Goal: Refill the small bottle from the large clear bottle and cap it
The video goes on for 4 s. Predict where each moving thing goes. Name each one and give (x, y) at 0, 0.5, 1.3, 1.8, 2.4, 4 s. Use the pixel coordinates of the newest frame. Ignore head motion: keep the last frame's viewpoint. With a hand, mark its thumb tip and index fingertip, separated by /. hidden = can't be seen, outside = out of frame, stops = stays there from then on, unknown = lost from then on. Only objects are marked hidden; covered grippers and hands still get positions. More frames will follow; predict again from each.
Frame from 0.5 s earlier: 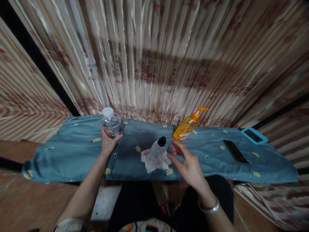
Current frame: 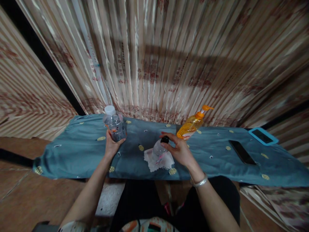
small pink-labelled bottle with black cap: (160, 150) (160, 150) (162, 150) (162, 150) (162, 150) (171, 150)
white tissue: (158, 161) (158, 161) (166, 162) (160, 149) (167, 150) (167, 153)
right hand: (160, 143)/(160, 137) (164, 143)/(164, 133) (169, 155)/(170, 151) (167, 149)/(168, 139) (163, 146)/(162, 141) (161, 145)/(163, 140)

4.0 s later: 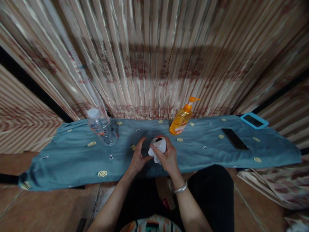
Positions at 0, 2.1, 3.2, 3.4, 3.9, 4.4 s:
small pink-labelled bottle with black cap: (157, 148) (158, 145) (135, 142) (145, 145) (158, 146) (181, 135)
white tissue: (157, 150) (161, 156) (146, 165) (146, 165) (146, 165) (148, 156)
left hand: (153, 156)/(147, 139) (153, 152)/(150, 143) (142, 149)/(132, 140) (150, 152)/(141, 144) (154, 158)/(145, 143) (149, 158)/(144, 147)
right hand: (152, 143)/(154, 138) (157, 148)/(160, 141) (152, 141)/(153, 137) (155, 147)/(157, 139) (153, 149)/(154, 144) (180, 134)/(180, 132)

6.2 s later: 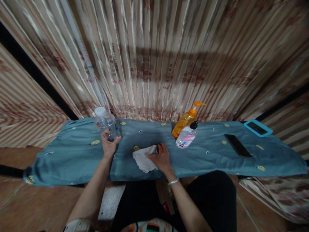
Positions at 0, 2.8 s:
large clear bottle with white cap: (108, 126) (141, 147)
white tissue: (145, 159) (149, 153)
left hand: (121, 135)/(107, 129) (153, 158)/(146, 144)
right hand: (151, 151)/(154, 144) (148, 141)/(149, 133)

